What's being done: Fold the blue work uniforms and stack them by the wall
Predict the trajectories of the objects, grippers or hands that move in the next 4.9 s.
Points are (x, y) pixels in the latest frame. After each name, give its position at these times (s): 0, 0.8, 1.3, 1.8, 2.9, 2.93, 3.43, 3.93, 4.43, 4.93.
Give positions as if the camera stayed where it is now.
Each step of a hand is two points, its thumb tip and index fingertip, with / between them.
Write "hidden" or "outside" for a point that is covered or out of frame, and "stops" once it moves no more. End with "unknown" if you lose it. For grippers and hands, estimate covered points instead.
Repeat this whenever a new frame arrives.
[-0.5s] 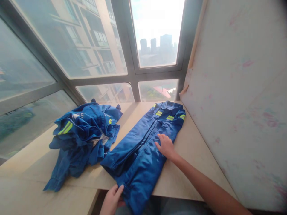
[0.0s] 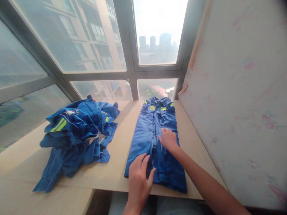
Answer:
blue work jacket with yellow stripes: (155, 143) (152, 143) (153, 143) (154, 143) (154, 143) (154, 143) (154, 143) (154, 143) (156, 147) (157, 149)
left hand: (152, 170)/(150, 159) (104, 163)/(102, 156) (131, 160)/(131, 154) (109, 155)/(108, 152) (159, 179)/(169, 170) (160, 178)/(169, 171) (165, 193)/(170, 185) (159, 156)/(164, 154) (157, 115)/(155, 115) (157, 114)/(156, 116)
right hand: (161, 137)/(162, 131) (194, 142)/(193, 137) (145, 173)/(145, 160) (160, 161)/(158, 161) (164, 149)/(163, 137) (163, 147)/(161, 137) (155, 126)/(157, 121) (155, 117)/(156, 115) (160, 114)/(159, 113) (157, 113)/(159, 113)

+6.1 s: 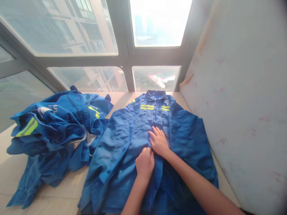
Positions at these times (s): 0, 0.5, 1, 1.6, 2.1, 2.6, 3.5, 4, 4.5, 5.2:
blue work jacket with yellow stripes: (152, 149) (153, 141) (154, 140) stops
left hand: (151, 153)/(151, 155) (149, 185)/(150, 193) (151, 202)/(156, 203) (148, 189)/(153, 183) (148, 191)/(152, 185) (149, 193)/(153, 187) (153, 195)/(154, 188) (155, 194)/(152, 192) (153, 194)/(154, 192) (151, 192)/(153, 191)
right hand: (150, 139)/(148, 132) (150, 129)/(149, 122) (150, 129)/(149, 123) (151, 128)/(150, 124) (152, 195)/(149, 189) (159, 188)/(156, 189) (157, 189)/(154, 192) (157, 192)/(156, 195) (160, 190)/(154, 191) (159, 197)/(152, 198)

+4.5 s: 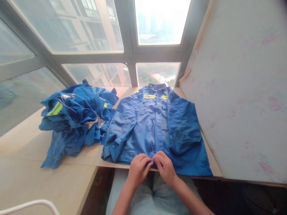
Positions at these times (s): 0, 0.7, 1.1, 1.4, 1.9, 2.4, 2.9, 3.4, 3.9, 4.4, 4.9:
left hand: (151, 163)/(152, 162) (149, 162)/(151, 162) (150, 163)/(154, 161) (151, 162)/(153, 161) (146, 163)/(151, 160) (152, 161)/(152, 171) (154, 157)/(152, 168) (154, 154)/(154, 163) (154, 155)/(153, 163) (153, 153)/(151, 161) (153, 152)/(153, 157)
right hand: (156, 160)/(152, 161) (155, 165)/(150, 165) (157, 164)/(153, 163) (156, 165)/(152, 165) (157, 164)/(154, 164) (157, 166)/(152, 167) (155, 167)/(150, 168) (158, 161)/(153, 160) (156, 161)/(152, 166) (156, 163)/(150, 166) (156, 158)/(152, 152)

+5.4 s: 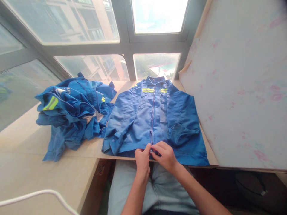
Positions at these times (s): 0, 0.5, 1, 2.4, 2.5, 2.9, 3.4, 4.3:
blue work jacket with yellow stripes: (153, 118) (154, 118) (153, 118) (154, 118) (154, 118) (153, 118) (154, 118) (147, 123)
left hand: (152, 144)/(150, 152) (151, 144)/(152, 149) (151, 145)/(151, 152) (152, 144)/(152, 153) (152, 145)/(152, 154) (153, 146)/(153, 155) (150, 142)/(150, 151) (100, 139)/(98, 138)
right hand: (153, 151)/(150, 150) (155, 149)/(151, 147) (155, 153)/(151, 163) (154, 146)/(153, 154) (154, 146)/(154, 154) (154, 145)/(157, 155) (148, 149)/(150, 158) (190, 126)/(196, 120)

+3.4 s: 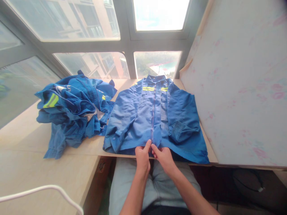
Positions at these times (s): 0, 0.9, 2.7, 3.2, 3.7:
blue work jacket with yellow stripes: (154, 116) (147, 121) hidden hidden (80, 118)
left hand: (151, 139)/(151, 149) (101, 137)/(99, 136) unknown
right hand: (149, 147)/(151, 156) (190, 124)/(196, 118) (167, 132)/(163, 132) stops

